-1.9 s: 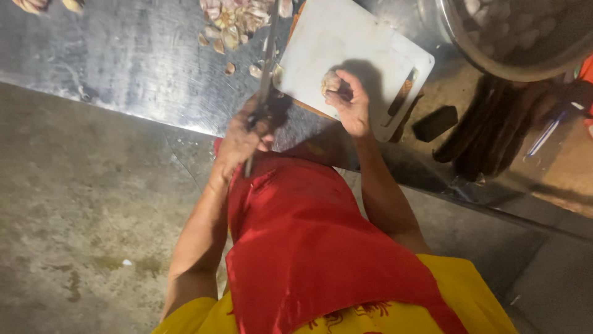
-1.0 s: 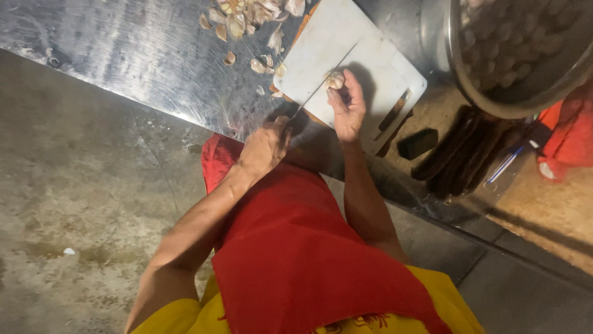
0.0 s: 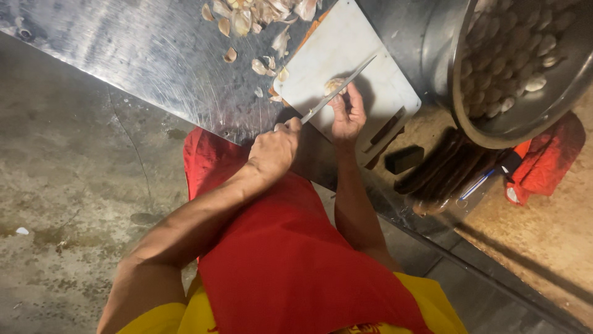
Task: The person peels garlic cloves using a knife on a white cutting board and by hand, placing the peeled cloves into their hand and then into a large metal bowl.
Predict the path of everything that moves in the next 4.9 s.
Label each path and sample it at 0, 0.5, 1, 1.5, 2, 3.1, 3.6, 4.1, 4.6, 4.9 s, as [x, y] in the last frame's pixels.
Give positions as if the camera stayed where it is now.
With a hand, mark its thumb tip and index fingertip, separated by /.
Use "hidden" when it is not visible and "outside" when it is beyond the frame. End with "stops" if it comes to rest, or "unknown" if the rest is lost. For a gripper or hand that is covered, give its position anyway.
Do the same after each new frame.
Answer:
long kitchen knife: [325, 100] [329, 93] [340, 72] [327, 81] [320, 79] [311, 88] [301, 93] [303, 96] [300, 93] [295, 93]
garlic bulb: [335, 87] [332, 86] [334, 82] [332, 85] [327, 82] [329, 85] [325, 94] [318, 100] [324, 96] [357, 101]
sliced garlic root end: hidden hidden hidden hidden [321, 68] [315, 73] [305, 84] [304, 87] stops
left hand: [286, 133]/[288, 129] [295, 122]/[292, 117] [313, 111]/[321, 94] [302, 103]/[295, 114] [298, 110]/[293, 91] [281, 117]/[279, 113] [284, 121]/[284, 120] [284, 124]/[283, 116] [278, 121]/[272, 116] [274, 120]/[267, 115]
right hand: [337, 96]/[344, 80] [334, 93]/[341, 78] [335, 91]/[341, 77] [328, 93]/[338, 78] [325, 89]/[334, 73] [321, 91]/[327, 81] [326, 103]/[331, 87] [310, 106]/[319, 89] [317, 93]/[325, 83] [373, 106]/[373, 94]

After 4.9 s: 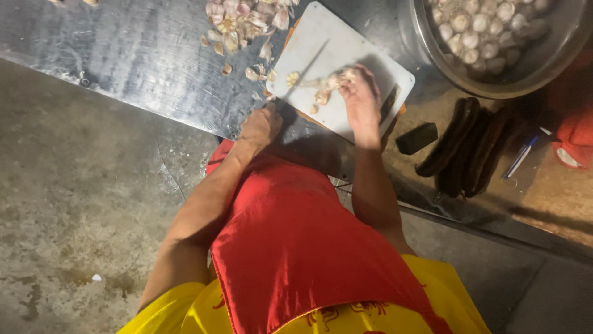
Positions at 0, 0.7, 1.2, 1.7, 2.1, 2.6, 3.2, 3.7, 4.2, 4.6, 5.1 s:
long kitchen knife: [292, 88] [327, 80] [346, 95] [337, 94] [315, 93] [283, 71] [305, 88] [340, 96] [328, 93] [314, 89] [285, 69]
garlic bulb: [344, 78] [329, 92] [320, 103] [323, 97] [320, 106] [339, 99] [312, 108] [322, 104] [330, 112] [320, 106] [314, 105]
sliced garlic root end: [293, 79] [274, 71] [274, 71] hidden hidden hidden hidden hidden hidden hidden hidden
left hand: [278, 114]/[272, 113] [307, 119]/[305, 86] [328, 127]/[322, 97] [325, 123]/[325, 93] [307, 102]/[315, 94] [282, 90]/[290, 78] [304, 111]/[307, 103] [322, 126]/[312, 92] [313, 119]/[316, 103] [302, 106]/[310, 92] [286, 91]/[283, 74]
right hand: [358, 77]/[357, 68] [338, 97]/[334, 80] [320, 104]/[324, 94] [317, 108]/[320, 96] [325, 111]/[325, 92] [353, 93]/[344, 89] [313, 105]/[308, 91] [325, 105]/[322, 94] [322, 109]/[320, 101] [315, 102]/[315, 92] [327, 97]/[313, 82]

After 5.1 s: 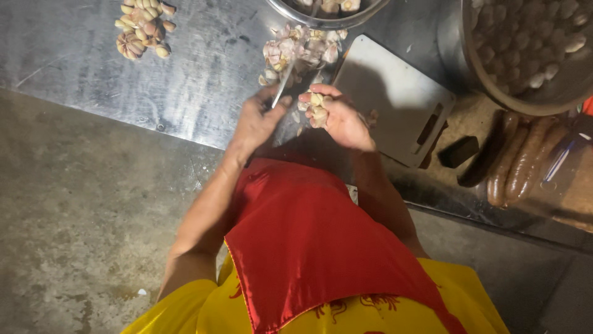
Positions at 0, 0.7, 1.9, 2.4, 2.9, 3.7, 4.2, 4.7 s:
long kitchen knife: [285, 79] [215, 46] [337, 106] [332, 100] [305, 89] [344, 120] [333, 98] [339, 104]
garlic bulb: [317, 109] [312, 106] [325, 108] [334, 109] [320, 104] [330, 118] [331, 100] [331, 114]
left hand: [288, 99]/[285, 84] [223, 84]/[210, 51] [321, 132]/[316, 101] [320, 128]/[316, 101] [294, 99]/[308, 95] [321, 145]/[327, 112] [318, 122]/[321, 96] [318, 133]/[322, 102]
right hand: [328, 101]/[314, 89] [316, 117]/[313, 92] [326, 114]/[323, 95] [323, 109]/[321, 94] [321, 116]/[321, 98] [328, 123]/[326, 121] [328, 108]/[324, 97] [340, 107]/[331, 100]

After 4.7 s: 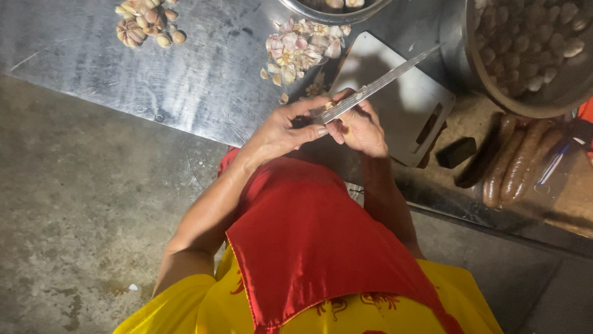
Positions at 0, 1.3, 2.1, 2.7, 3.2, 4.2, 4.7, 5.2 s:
long kitchen knife: [347, 104] [319, 95] [291, 73] [196, 84] [250, 85] [289, 88] [347, 98] [367, 105]
garlic bulb: [337, 113] [326, 111] [325, 96] [229, 56] hidden hidden hidden hidden
small cluster of garlic cloves: [376, 115] [376, 115] [376, 115] [376, 115] [379, 113] [387, 107] [382, 107] [372, 108]
left hand: [324, 132]/[330, 101] [304, 100]/[311, 103] [293, 97]/[295, 86] [215, 95]/[217, 89] [250, 113]/[253, 114] [280, 115]/[285, 105] [333, 126]/[332, 101] [351, 132]/[353, 102]
right hand: [346, 107]/[338, 100] [336, 108]/[331, 101] [343, 94]/[321, 76] [239, 67]/[240, 44] [356, 75]/[358, 68] [379, 115]/[377, 99] [376, 108]/[362, 101] [360, 110]/[354, 98]

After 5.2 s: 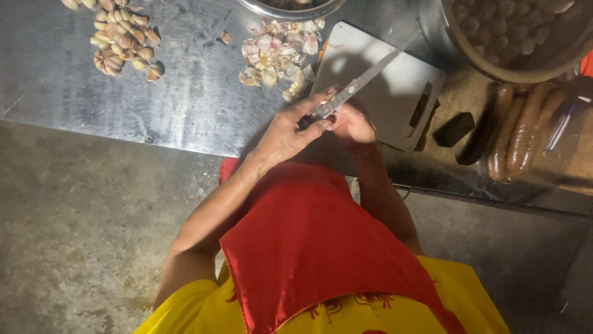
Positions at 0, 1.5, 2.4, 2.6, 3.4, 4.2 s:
long kitchen knife: [340, 97] [297, 80] [337, 97] [334, 94] [333, 85] [286, 79]
small cluster of garlic cloves: [332, 102] [328, 102] [319, 99] [317, 97] [319, 101] [311, 97]
left hand: [327, 127]/[325, 97] [293, 100]/[290, 86] [322, 125]/[316, 87] [321, 122]/[314, 89] [320, 115]/[318, 89] [276, 91]/[291, 87]
right hand: [338, 103]/[330, 91] [340, 102]/[326, 96] [327, 109]/[324, 87] [326, 108]/[325, 88] [326, 105]/[314, 97] [327, 93]/[314, 87]

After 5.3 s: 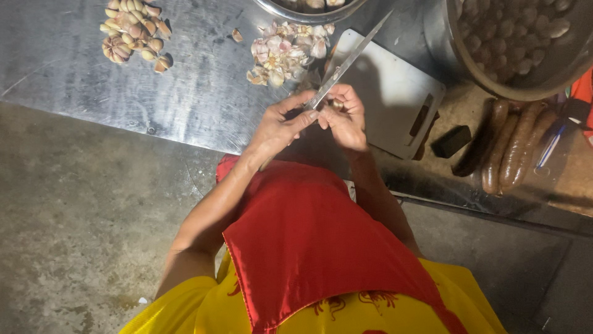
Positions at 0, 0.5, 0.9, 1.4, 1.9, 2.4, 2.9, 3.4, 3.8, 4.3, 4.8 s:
long kitchen knife: [325, 90] [325, 90] [318, 84] [329, 94] [326, 90] [313, 94] [326, 92] [322, 91] [313, 89] [320, 92] [297, 84]
small cluster of garlic cloves: [335, 104] [321, 108] [327, 101] [329, 102] [329, 104] [319, 100] [321, 105] [319, 103] [317, 103] [315, 105] [318, 109]
left hand: [315, 115]/[316, 95] [312, 114]/[317, 95] [306, 114]/[302, 98] [315, 120]/[313, 95] [314, 118]/[313, 100] [304, 108]/[309, 100] [314, 118]/[312, 95] [307, 114]/[310, 101] [304, 115]/[304, 102] [305, 118]/[308, 102] [293, 100]/[297, 85]
right hand: [324, 107]/[327, 94] [324, 104]/[321, 95] [318, 106]/[319, 90] [319, 105]/[321, 97] [318, 105]/[319, 97] [319, 104]/[317, 94] [318, 107]/[316, 90] [317, 108]/[313, 92] [319, 108]/[317, 92] [314, 109]/[310, 94] [318, 98]/[316, 92]

